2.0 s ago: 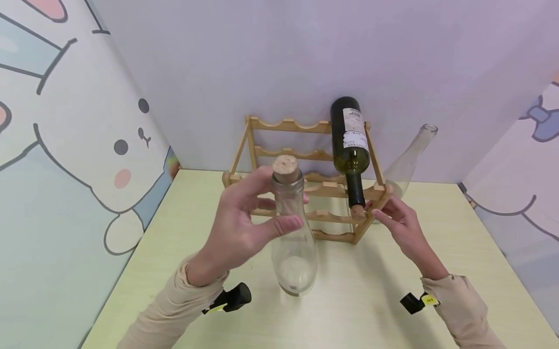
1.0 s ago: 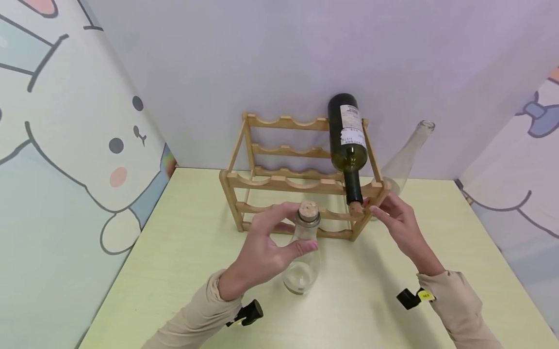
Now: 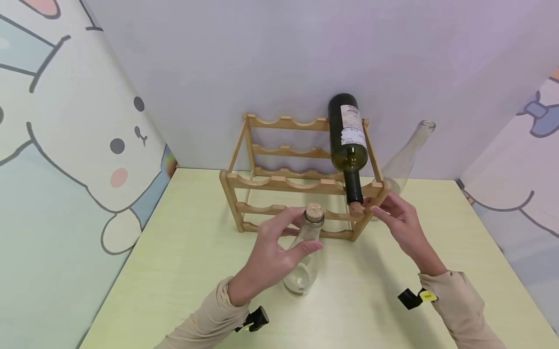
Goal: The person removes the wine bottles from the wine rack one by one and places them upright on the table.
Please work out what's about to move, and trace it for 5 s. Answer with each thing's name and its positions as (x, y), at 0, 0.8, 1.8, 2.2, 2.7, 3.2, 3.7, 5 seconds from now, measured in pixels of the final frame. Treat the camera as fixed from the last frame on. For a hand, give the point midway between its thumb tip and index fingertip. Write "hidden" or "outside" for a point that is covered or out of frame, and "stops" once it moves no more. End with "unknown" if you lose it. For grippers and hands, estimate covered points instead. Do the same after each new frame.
clear glass bottle with cork: (304, 256) (302, 257) (296, 256) (296, 256) (296, 256) (296, 256) (295, 254) (336, 260)
left hand: (321, 232) (319, 233) (284, 224) (245, 200) (219, 188) (222, 177) (228, 176) (228, 176)
right hand: (375, 202) (378, 204) (386, 227) (369, 240) (342, 243) (309, 236) (292, 246) (338, 253)

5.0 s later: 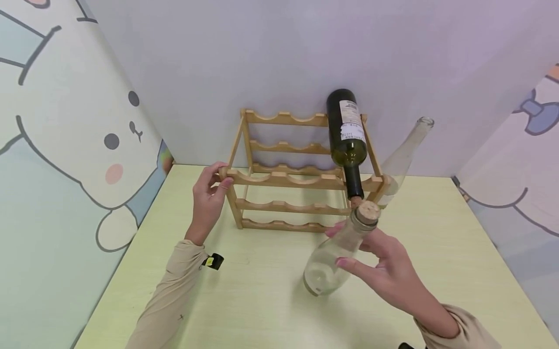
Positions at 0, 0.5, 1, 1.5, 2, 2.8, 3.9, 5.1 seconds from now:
clear glass bottle with cork: (337, 255) (362, 255) (384, 246) (407, 230) (420, 217) (430, 199) (432, 179) (430, 172)
right hand: (339, 248) (370, 248) (395, 238) (422, 223) (436, 204) (446, 183) (448, 159) (449, 157)

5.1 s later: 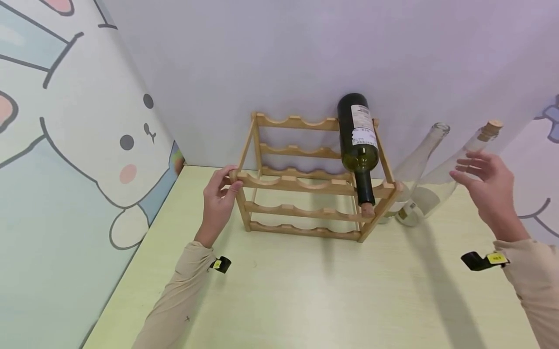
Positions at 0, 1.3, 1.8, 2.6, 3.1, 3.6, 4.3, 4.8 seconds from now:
left hand: (238, 175) (236, 172) (250, 168) (311, 179) (340, 187) (353, 190) (372, 189) (379, 196)
right hand: (465, 163) (438, 188) (408, 202) (386, 199) stops

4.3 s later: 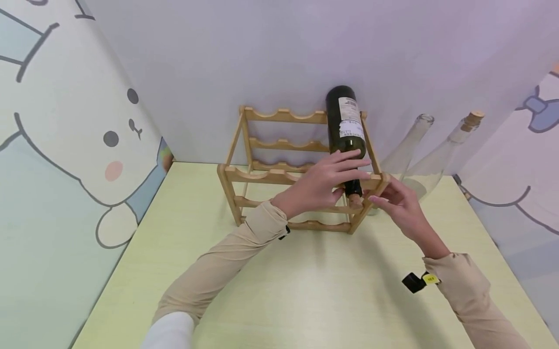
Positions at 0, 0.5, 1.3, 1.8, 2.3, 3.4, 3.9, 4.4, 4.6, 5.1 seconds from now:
dark green wine bottle with cork: (347, 137) (348, 136) (351, 135) (351, 133) (354, 136) (371, 164) (371, 180) (370, 201) (367, 206) (352, 221)
left hand: (359, 182) (366, 189) (365, 175) (365, 165) (369, 165) (384, 197) unknown
right hand: (374, 189) (374, 188) (376, 187) (376, 188) (376, 189) (378, 196) (385, 195) (382, 198) (380, 194) (376, 191)

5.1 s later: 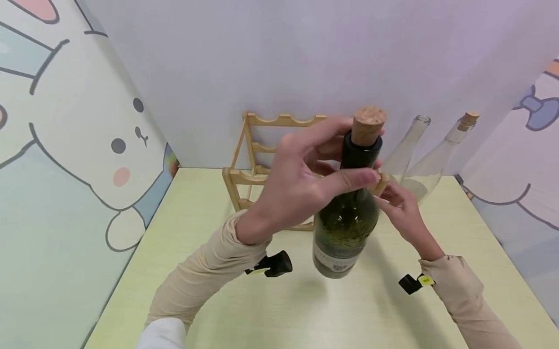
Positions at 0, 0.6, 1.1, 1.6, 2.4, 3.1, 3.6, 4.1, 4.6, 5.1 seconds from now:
dark green wine bottle with cork: (346, 215) (328, 234) (315, 245) (307, 249) (303, 255) stops
left hand: (379, 158) (354, 187) (336, 208) (324, 221) (319, 232) (317, 237) (283, 220) (238, 195) (219, 186) (221, 174)
right hand: (375, 191) (374, 191) (373, 192) (373, 191) (373, 192) (374, 193) (386, 200) (364, 221) (340, 233) (316, 241)

